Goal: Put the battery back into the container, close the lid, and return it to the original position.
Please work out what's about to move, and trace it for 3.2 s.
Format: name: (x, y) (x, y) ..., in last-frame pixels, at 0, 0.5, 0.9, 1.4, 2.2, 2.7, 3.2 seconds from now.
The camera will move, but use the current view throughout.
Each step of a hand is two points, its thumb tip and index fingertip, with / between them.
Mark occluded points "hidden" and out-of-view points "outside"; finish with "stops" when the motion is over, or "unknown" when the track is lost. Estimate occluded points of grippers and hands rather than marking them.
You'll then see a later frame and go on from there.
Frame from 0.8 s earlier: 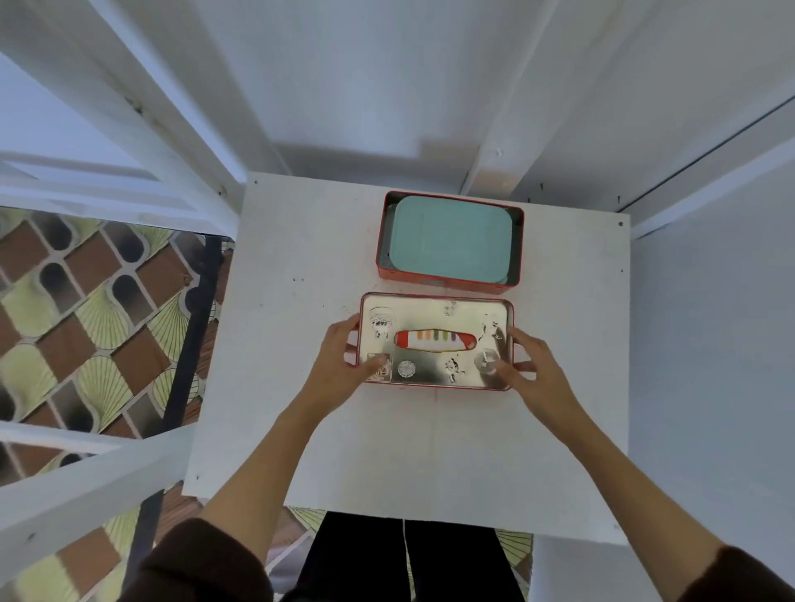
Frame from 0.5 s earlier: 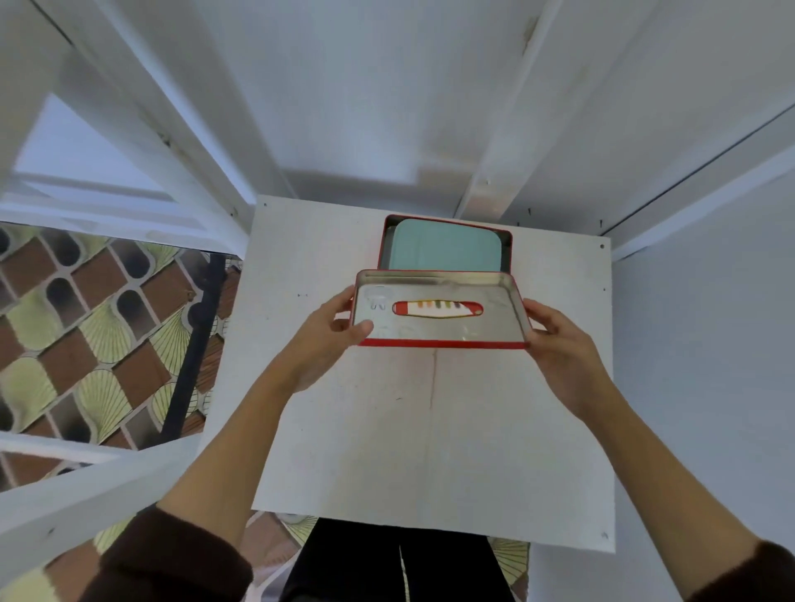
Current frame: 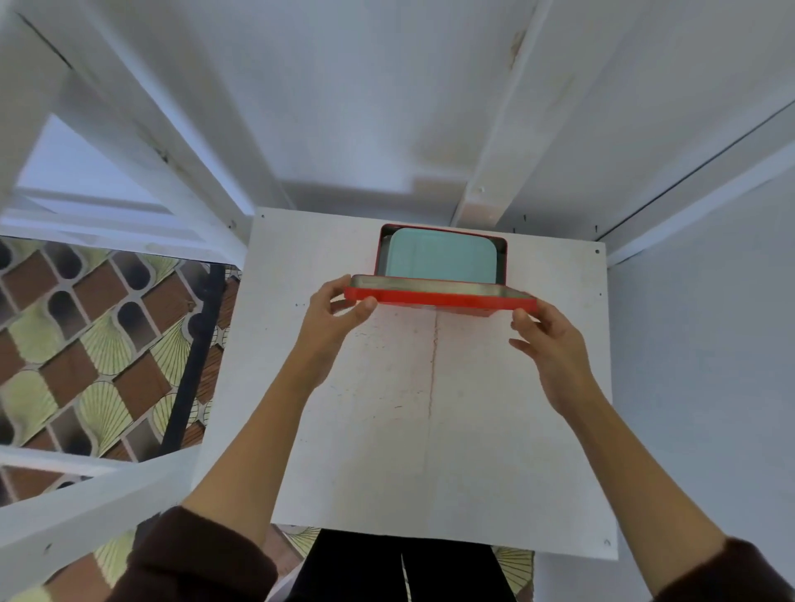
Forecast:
red tin lid with rabbit print: (441, 293) (443, 280) (442, 269) (443, 266) (442, 270) (442, 276) (443, 276)
left hand: (382, 292)/(359, 275) (362, 264)/(368, 281) (379, 267)/(374, 262) (380, 247)/(377, 246) (387, 236)/(385, 231) (386, 244)/(383, 238) (387, 243)/(384, 238)
right hand: (516, 310)/(514, 293) (503, 295)/(513, 283) (493, 281)/(504, 270) (487, 260)/(507, 239) (495, 249)/(495, 250) stops

